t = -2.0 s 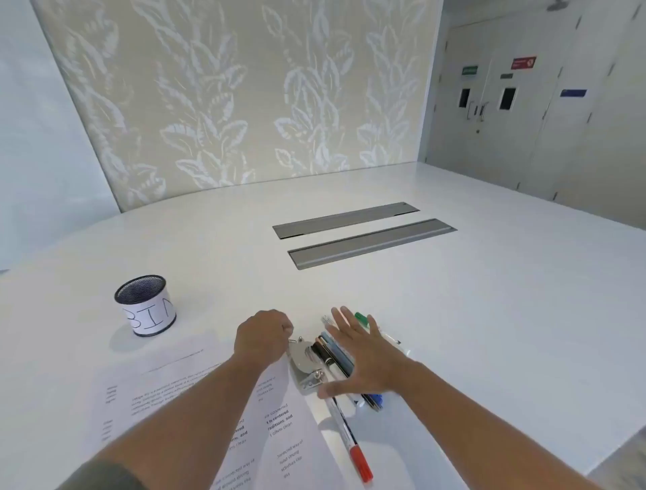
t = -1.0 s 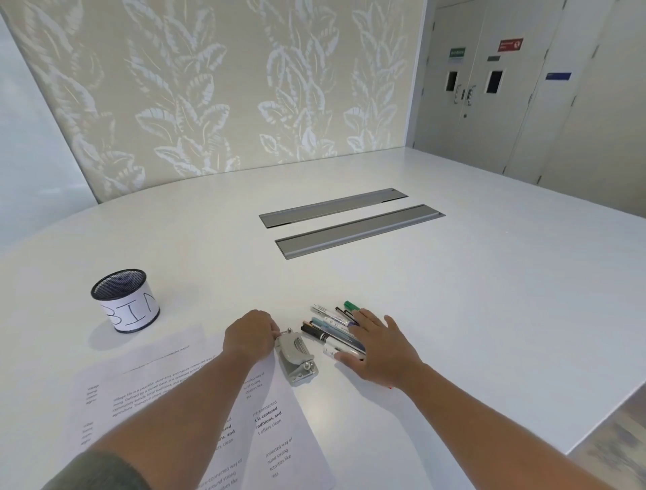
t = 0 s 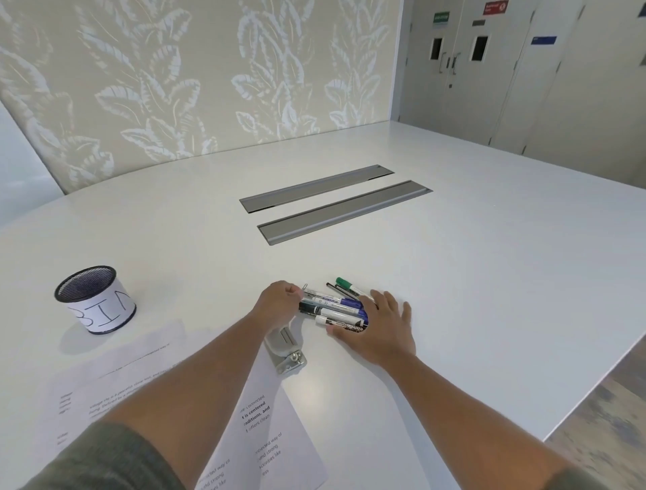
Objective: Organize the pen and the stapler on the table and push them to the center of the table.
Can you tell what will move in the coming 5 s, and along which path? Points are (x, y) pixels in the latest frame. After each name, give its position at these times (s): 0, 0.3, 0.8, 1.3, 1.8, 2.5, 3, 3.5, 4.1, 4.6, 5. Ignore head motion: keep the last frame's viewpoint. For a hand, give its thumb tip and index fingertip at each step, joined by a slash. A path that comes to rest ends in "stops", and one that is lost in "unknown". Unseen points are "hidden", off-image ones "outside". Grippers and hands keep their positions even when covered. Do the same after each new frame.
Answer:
bunch of markers and pens: (336, 307) (340, 300) (347, 297) (346, 281) (348, 256) (347, 239) (347, 238) (348, 238) (348, 238) (347, 237) (351, 244)
left hand: (297, 292)/(299, 300) (315, 284)/(318, 292) (328, 276)/(331, 278) (328, 270)/(329, 271) (334, 253)/(336, 253) (325, 234)/(327, 234) (321, 242)/(321, 244) (323, 241)/(313, 238) (321, 245)/(313, 240) (323, 245)/(313, 242) (309, 248)/(309, 253)
right hand: (331, 326)/(357, 299) (329, 314)/(358, 294) (327, 316)/(355, 288) (341, 296)/(350, 275) (341, 277)/(351, 253) (341, 246)/(356, 238) (341, 246)/(357, 238) (340, 243)/(358, 235) (346, 241)/(363, 235) (345, 240)/(367, 232) (323, 252)/(336, 242)

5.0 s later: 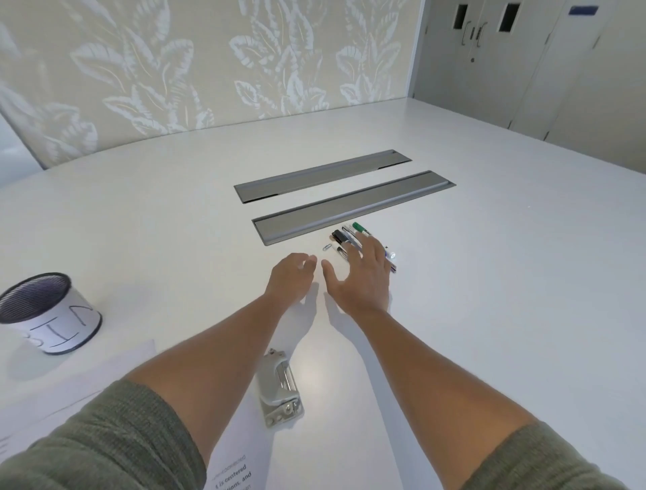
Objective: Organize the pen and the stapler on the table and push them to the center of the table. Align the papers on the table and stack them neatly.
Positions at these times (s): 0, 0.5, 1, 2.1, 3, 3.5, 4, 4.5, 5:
grey metal hole punch (stapler): (278, 388) (278, 388) (276, 395) (254, 311) (225, 264) (217, 272) stops
printed paper sheets: (81, 399) (81, 399) (81, 399) (81, 399) (81, 399) (81, 399) (81, 399) (81, 399) (182, 450)
left hand: (311, 256)/(310, 259) (281, 313)/(276, 323) (274, 348)/(270, 351) (248, 313)/(249, 310) (209, 269)/(208, 264) (213, 274)/(193, 270) (190, 305)/(180, 295) (125, 345)/(116, 337) (39, 421)/outside
right hand: (327, 263)/(343, 250) (287, 306)/(295, 300) (259, 389)/(288, 370) (275, 305)/(267, 302) (249, 259)/(248, 254) (242, 279)/(260, 266) (231, 327)/(247, 309) (167, 384)/(204, 338) (136, 432)/(176, 376)

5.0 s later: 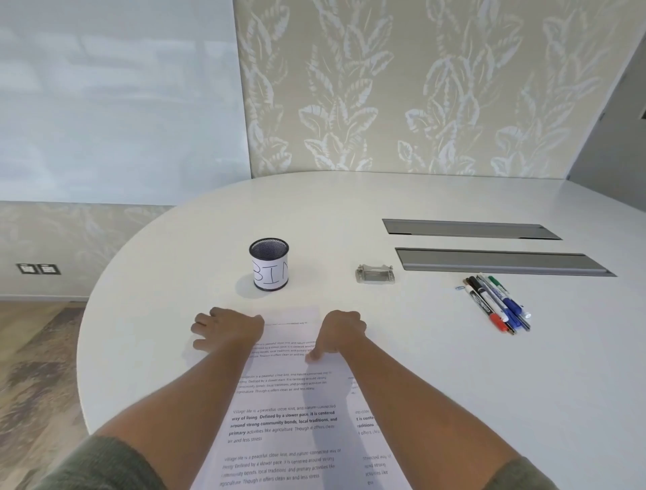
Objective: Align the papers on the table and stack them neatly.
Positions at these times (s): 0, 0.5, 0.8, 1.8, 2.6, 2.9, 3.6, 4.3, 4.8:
printed paper sheets: (283, 409) (283, 410) (289, 404) (338, 335) (343, 330) (337, 329) (318, 333) (329, 339) (356, 347)
single printed paper sheet: (365, 422) (365, 422) (365, 422) (365, 422) (365, 422) (365, 422) (410, 329) (408, 299) (361, 348)
left hand: (253, 323)/(220, 324) (248, 330)/(221, 327) (255, 318)/(248, 331) (293, 280)/(303, 294) (319, 301)/(312, 287) (315, 300)/(309, 288) (289, 300)/(283, 292) (298, 307)/(295, 301) (323, 290)/(331, 296)
right hand: (305, 356)/(331, 334) (309, 355)/(334, 326) (321, 352)/(341, 341) (379, 297)/(383, 292) (393, 285)/(408, 287) (424, 324)/(447, 319) (463, 287)/(461, 287) (434, 274)/(438, 277) (412, 291)/(414, 293)

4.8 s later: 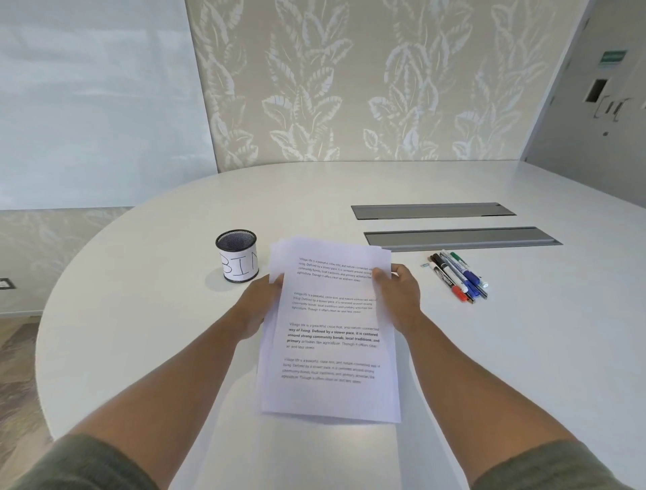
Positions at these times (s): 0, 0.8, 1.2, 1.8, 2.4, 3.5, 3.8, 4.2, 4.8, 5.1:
printed paper sheets: (329, 329) (331, 279) (347, 242) (351, 241) (361, 240) (351, 225) (349, 232) (352, 268) stops
single printed paper sheet: (333, 329) (332, 279) (350, 241) (358, 243) (367, 243) (354, 228) (351, 236) (355, 272) stops
left hand: (291, 276)/(300, 281) (310, 248)/(307, 239) (321, 219)/(316, 208) (324, 236)/(323, 228) (318, 253)/(312, 247) (302, 244)/(298, 235) (297, 242)/(294, 234) (307, 277)/(300, 267) (308, 281)/(303, 273) (304, 273)/(302, 273)
right hand: (377, 270)/(379, 272) (367, 264)/(373, 255) (381, 231)/(393, 224) (387, 252)/(395, 246) (393, 262)/(397, 255) (400, 257)/(414, 249) (410, 258)/(424, 250) (403, 297)/(409, 288) (403, 304)/(411, 295) (404, 297)/(416, 293)

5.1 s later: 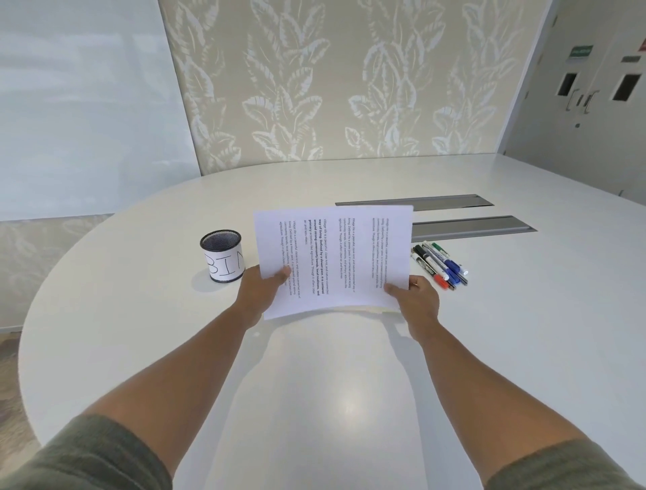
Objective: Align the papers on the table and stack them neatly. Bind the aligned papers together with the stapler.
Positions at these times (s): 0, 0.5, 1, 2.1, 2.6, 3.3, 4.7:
grey metal hole punch (stapler): hidden hidden hidden (325, 252) (325, 252) (332, 249) (306, 270)
printed paper sheets: (335, 259) (329, 242) (344, 240) (370, 294) (384, 290) (385, 283) (367, 283)
single printed paper sheet: (335, 259) (329, 242) (344, 240) (370, 294) (384, 290) (385, 283) (367, 283)
left hand: (289, 268)/(287, 269) (297, 255)/(291, 255) (300, 255)/(291, 263) (330, 276)/(331, 273) (336, 272)/(337, 271) (333, 245)/(339, 253) (296, 269)/(300, 270)
right hand: (387, 286)/(398, 282) (380, 265)/(390, 263) (371, 278)/(370, 261) (411, 288)/(409, 281) (422, 291)/(422, 288) (422, 287)/(422, 284) (404, 284)/(406, 280)

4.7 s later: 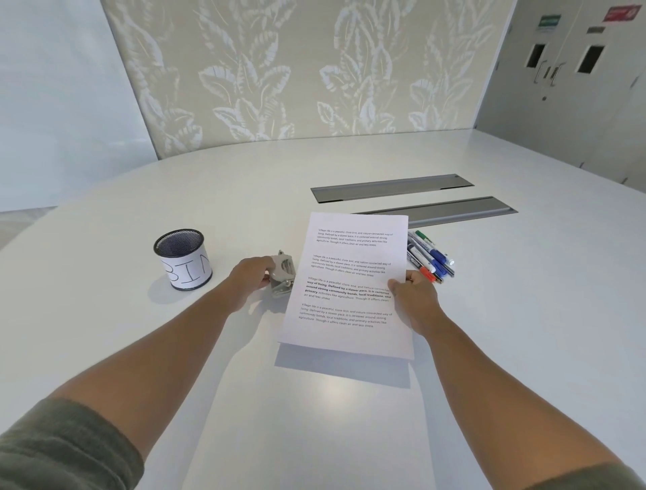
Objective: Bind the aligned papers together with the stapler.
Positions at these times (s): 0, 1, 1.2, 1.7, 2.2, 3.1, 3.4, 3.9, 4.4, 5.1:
grey metal hole punch (stapler): (282, 274) (272, 293) (272, 296) (275, 311) stops
printed paper sheets: (350, 283) (335, 296) (333, 298) (335, 320) (335, 324) (334, 325) (328, 325) stops
single printed paper sheet: (350, 283) (335, 296) (333, 298) (335, 320) (335, 324) (334, 325) (328, 325) stops
left hand: (270, 271)/(275, 273) (266, 287)/(269, 289) (264, 291)/(267, 293) (270, 298)/(269, 301) (270, 301)/(268, 304) (269, 311)/(277, 312) (279, 305)/(273, 309) (279, 308)/(271, 311) (279, 309)/(269, 311) (279, 309)/(262, 307)
right hand: (390, 282)/(391, 277) (373, 286)/(373, 281) (371, 288)/(371, 285) (373, 298)/(370, 295) (370, 291)/(374, 288) (379, 293)/(383, 294) (353, 299)/(363, 292) (334, 311)/(342, 301) stops

